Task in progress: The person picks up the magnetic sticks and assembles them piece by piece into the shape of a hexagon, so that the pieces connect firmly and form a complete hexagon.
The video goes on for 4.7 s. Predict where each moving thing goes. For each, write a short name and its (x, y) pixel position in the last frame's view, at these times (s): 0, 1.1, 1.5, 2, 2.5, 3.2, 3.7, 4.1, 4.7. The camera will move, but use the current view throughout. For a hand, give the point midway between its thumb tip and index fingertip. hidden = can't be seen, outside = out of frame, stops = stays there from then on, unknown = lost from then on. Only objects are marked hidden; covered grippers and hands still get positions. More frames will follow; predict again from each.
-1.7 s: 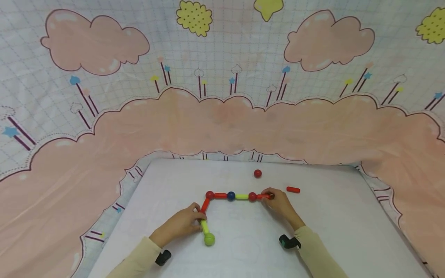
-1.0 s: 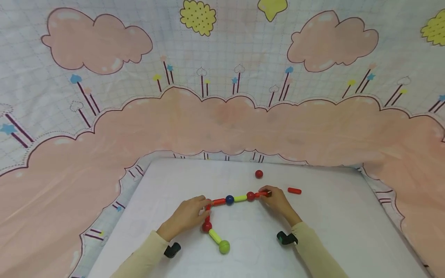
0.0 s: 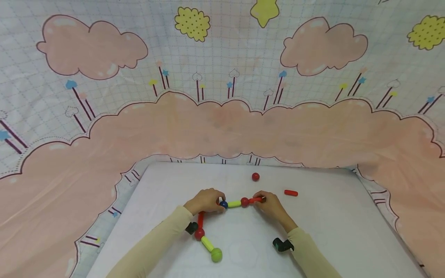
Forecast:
chain of magnetic sticks and balls: (219, 212) (217, 210) (217, 209) (218, 207) (218, 208) (218, 211) (217, 216) (218, 222) (220, 225)
left hand: (220, 205) (205, 206) (206, 206) (208, 206) (204, 240) (214, 244) (222, 248) (223, 208) (234, 200)
right hand: (249, 201) (244, 203) (246, 200) (247, 198) (247, 198) (245, 199) (240, 198) stops

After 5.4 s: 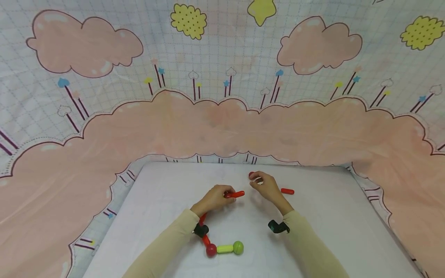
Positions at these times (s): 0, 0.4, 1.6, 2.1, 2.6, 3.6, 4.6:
red magnetic ball: (252, 176) (253, 176) (252, 179) (252, 180) (253, 183) (250, 190) (249, 192)
right hand: (246, 181) (247, 176) (245, 178) (246, 179) (247, 182) (244, 189) (243, 191)

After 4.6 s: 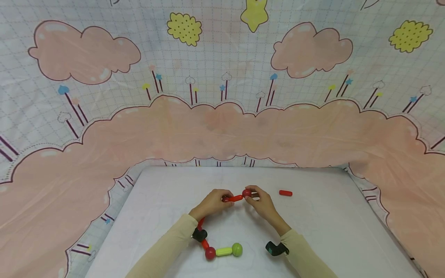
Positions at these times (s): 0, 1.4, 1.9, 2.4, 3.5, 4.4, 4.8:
red magnetic ball: (247, 194) (246, 196) (243, 198) (239, 198) stops
right hand: (241, 193) (240, 195) (238, 197) (247, 197) (278, 190) (281, 193) (280, 195)

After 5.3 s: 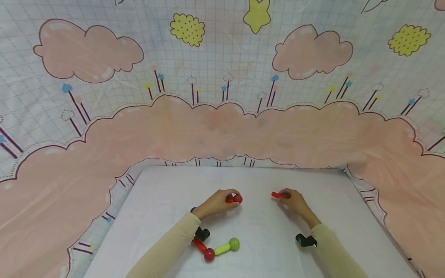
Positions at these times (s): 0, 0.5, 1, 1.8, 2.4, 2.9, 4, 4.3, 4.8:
red magnetic ball: (238, 198) (238, 199) (238, 199) (238, 199) (236, 203) (234, 203) (234, 201) (232, 200) (228, 198)
red magnetic stick: (278, 195) (271, 200) (263, 203) (251, 203) (247, 206) (246, 207) (245, 204) (243, 202) (239, 200)
right hand: (274, 198) (267, 202) (259, 205) (246, 205) (243, 208) (246, 208) (226, 243) (227, 241) (238, 231)

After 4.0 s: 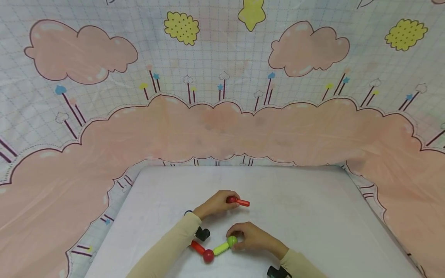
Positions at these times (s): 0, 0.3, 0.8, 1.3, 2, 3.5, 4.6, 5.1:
chain of magnetic sticks and balls: (214, 227) (214, 226) (216, 224) (222, 222) stops
red magnetic stick: (243, 203) (242, 201) (238, 199) (236, 198) (237, 197) (241, 202) stops
left hand: (235, 203) (233, 203) (229, 201) (228, 200) (228, 199) (228, 197) (209, 209) (209, 212)
right hand: (225, 243) (226, 241) (237, 231) (248, 218) (249, 203) (246, 202) (241, 215) (232, 221)

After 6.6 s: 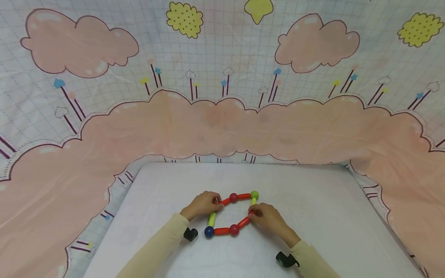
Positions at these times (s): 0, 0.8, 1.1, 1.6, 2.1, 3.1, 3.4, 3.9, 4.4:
chain of magnetic sticks and balls: (233, 213) (235, 211) (237, 209) (237, 208) stops
red magnetic ball: (234, 198) (231, 193) (230, 192) (230, 191) (229, 191) (227, 191) (227, 191) stops
red magnetic stick: (244, 196) (242, 193) (241, 192) (241, 191) (239, 190) (238, 191) (237, 191) stops
left hand: (217, 206) (217, 203) (216, 202) (217, 202) (216, 203) (217, 200) (216, 201) (224, 192) (223, 191)
right hand: (244, 215) (251, 213) (253, 212) (254, 209) (257, 204) (259, 203) (258, 205) (247, 221) (249, 219)

